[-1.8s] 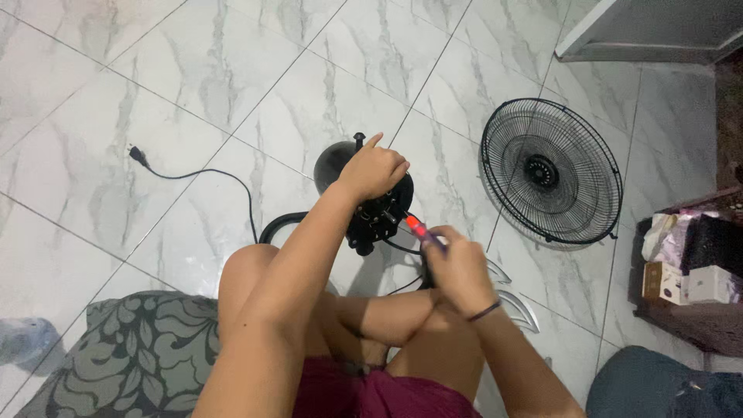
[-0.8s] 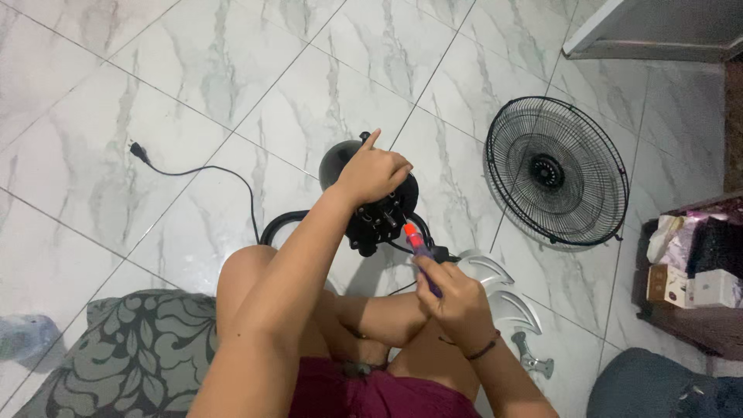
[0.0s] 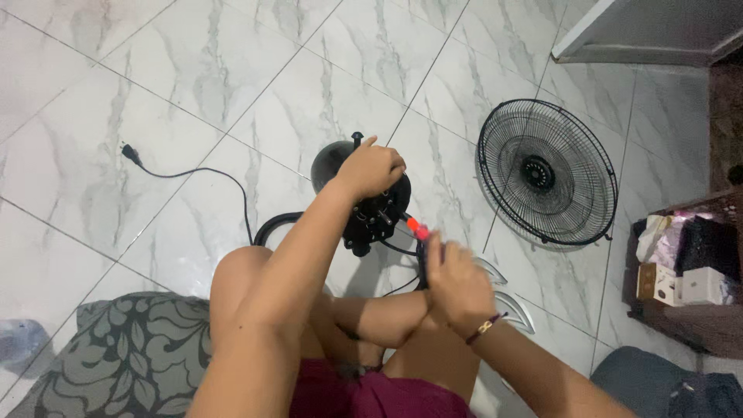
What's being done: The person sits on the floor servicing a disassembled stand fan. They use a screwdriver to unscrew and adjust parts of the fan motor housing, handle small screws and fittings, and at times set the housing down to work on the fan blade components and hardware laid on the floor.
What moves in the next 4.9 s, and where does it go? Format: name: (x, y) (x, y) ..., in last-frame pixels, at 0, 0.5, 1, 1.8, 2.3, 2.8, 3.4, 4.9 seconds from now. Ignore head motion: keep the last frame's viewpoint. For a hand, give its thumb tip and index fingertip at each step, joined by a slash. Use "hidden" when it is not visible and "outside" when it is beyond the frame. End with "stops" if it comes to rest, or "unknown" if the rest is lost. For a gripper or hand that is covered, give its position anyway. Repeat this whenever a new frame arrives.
screwdriver with purple and orange handle: (418, 229) (424, 239) (421, 234) (425, 236) (415, 239) (417, 243) (425, 244) (422, 248)
right hand: (441, 268)/(437, 235) (448, 250)/(439, 249) (441, 269)/(440, 242) (443, 265)/(445, 245) (421, 269)/(423, 246) (428, 254)/(427, 256) (444, 278)/(437, 241) (436, 288)/(431, 257)

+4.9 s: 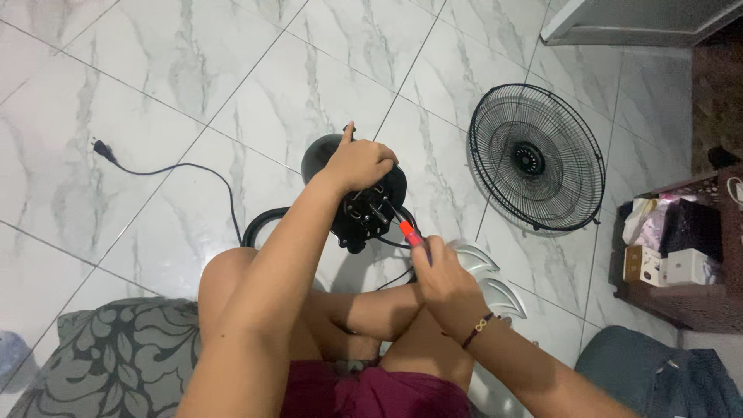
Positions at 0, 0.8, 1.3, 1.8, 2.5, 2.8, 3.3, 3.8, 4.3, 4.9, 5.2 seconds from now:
screwdriver with purple and orange handle: (410, 233) (410, 236) (411, 228) (417, 227) (431, 231) (429, 233) (428, 236) (409, 240) (402, 271) (392, 197) (395, 179)
black fan motor housing: (353, 183) (352, 182) (352, 181) (344, 180) (344, 180) (344, 180) (344, 180) (344, 180) (344, 180) (344, 180) (328, 181)
left hand: (386, 162)/(392, 167) (389, 165)/(394, 168) (391, 162)/(397, 167) (348, 243)/(344, 233) (425, 239)/(446, 235) (434, 241)/(445, 236) (416, 275)/(418, 273) (377, 249)/(384, 242) (363, 230)/(377, 232) (291, 255)/(300, 247) (303, 245)/(314, 241)
right hand: (424, 273)/(419, 243) (426, 257)/(421, 245) (426, 264)/(421, 228) (436, 265)/(431, 242) (454, 266)/(463, 251) (445, 281)/(443, 260) (446, 268)/(455, 250) (426, 272)/(428, 256) (421, 301)/(424, 282) (361, 220)/(370, 213) (360, 202)/(372, 201)

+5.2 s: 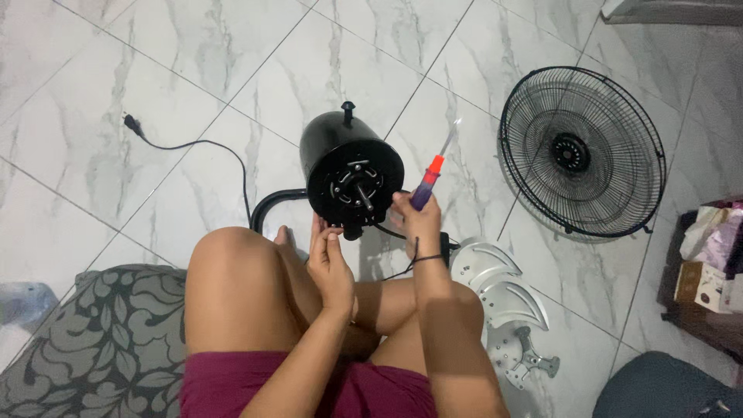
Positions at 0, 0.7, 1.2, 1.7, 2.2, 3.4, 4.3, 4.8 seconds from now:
screwdriver with purple and orange handle: (433, 172) (415, 152) (406, 150) (405, 189) (387, 221) (481, 167) (442, 173) (449, 158)
black fan motor housing: (352, 168) (347, 170) (342, 172) (337, 164) (337, 164) (394, 166) stops
left hand: (332, 233)/(344, 230) (326, 240)/(339, 238) (325, 243)/(336, 243) (349, 256)/(363, 254) (374, 245)/(387, 247) (349, 177)/(346, 161) (347, 179)/(342, 161) (356, 178)/(347, 162)
right hand: (394, 193)/(406, 192) (393, 183)/(398, 182) (389, 183)/(394, 183) (381, 221)/(388, 218) (382, 251)/(382, 243) (443, 182)/(451, 179) (420, 190)/(427, 186) (425, 186)/(435, 182)

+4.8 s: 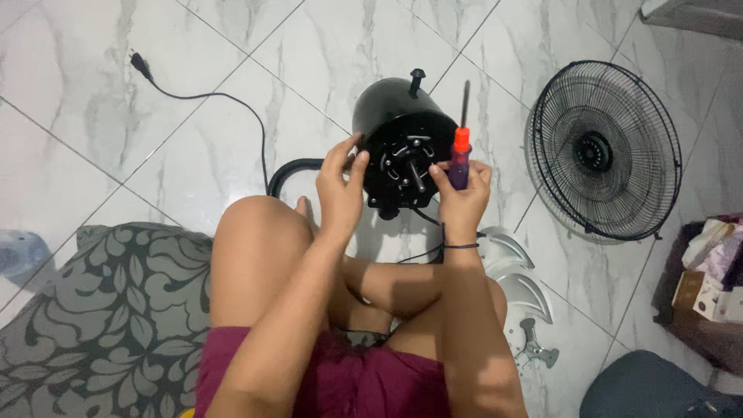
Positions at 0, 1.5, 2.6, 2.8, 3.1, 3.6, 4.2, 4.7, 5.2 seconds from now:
screwdriver with purple and orange handle: (461, 143) (464, 149) (474, 136) (466, 153) (466, 194) (461, 184) (464, 178) stops
left hand: (364, 154)/(357, 135) (441, 196)/(439, 175) (439, 195)/(431, 168) (443, 196)/(433, 164) (436, 188)/(430, 157) (429, 176)/(427, 149) (435, 179)/(432, 150) (455, 179)/(468, 176) (457, 165)/(466, 175)
right hand: (432, 170)/(443, 167) (441, 173)/(450, 169) (440, 166)/(456, 169) (466, 189)/(477, 172) (480, 228)/(486, 208) (475, 220)/(479, 193) (480, 218)/(474, 187) (502, 190)/(504, 186) (483, 219)/(488, 196)

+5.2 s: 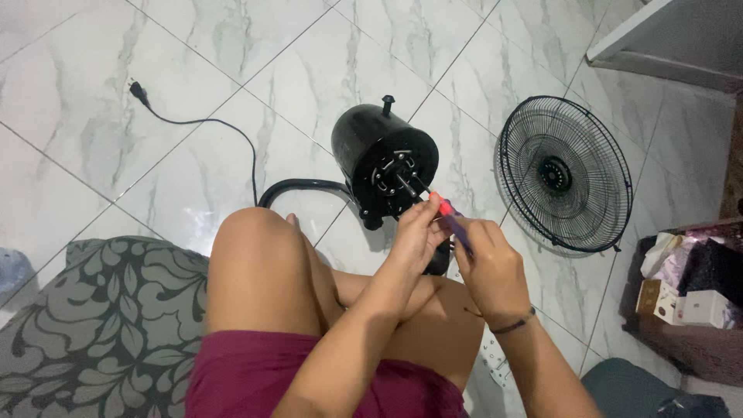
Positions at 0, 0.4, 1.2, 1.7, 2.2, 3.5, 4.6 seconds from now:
screwdriver with purple and orange handle: (441, 206) (443, 203) (443, 205) (442, 202) (445, 205) (443, 239) (446, 235)
black fan motor housing: (384, 159) (384, 159) (384, 159) (384, 159) (384, 159) (392, 185) (390, 186)
left hand: (432, 194)/(441, 204) (439, 203)/(448, 204) (444, 198)/(448, 202) (438, 198)/(444, 201) (443, 202)/(449, 204) (443, 164)/(438, 172) (438, 163)/(429, 174)
right hand: (457, 243)/(460, 222) (460, 222)/(467, 225) (459, 243)/(466, 217) (450, 233)/(478, 209) (459, 224)/(479, 236) (445, 269)/(460, 253) (462, 265)/(456, 241)

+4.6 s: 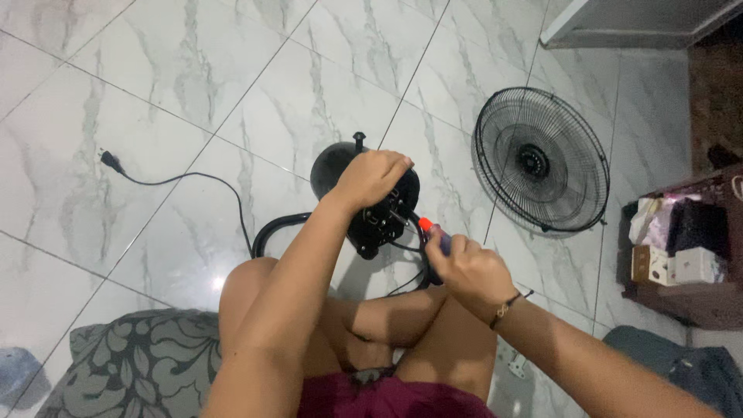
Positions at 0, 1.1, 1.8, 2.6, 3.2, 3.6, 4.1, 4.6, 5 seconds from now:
screwdriver with purple and orange handle: (430, 229) (431, 237) (433, 248) (422, 240) (408, 217) (409, 208) (401, 205) (405, 205) (403, 197)
left hand: (408, 161)/(402, 172) (414, 174)/(410, 181) (411, 180)/(411, 185) (341, 224)/(328, 208) (407, 215)/(421, 223) (403, 204)/(430, 201) (395, 196)/(414, 194) (401, 200)/(408, 208) (397, 197)/(408, 195)
right hand: (450, 255)/(440, 233) (453, 265)/(443, 240) (451, 255)/(442, 264) (440, 270)/(428, 246) (416, 258)/(408, 242) (425, 230)/(440, 231) (403, 254)/(417, 215) (420, 246)/(417, 224) (430, 242)/(418, 221)

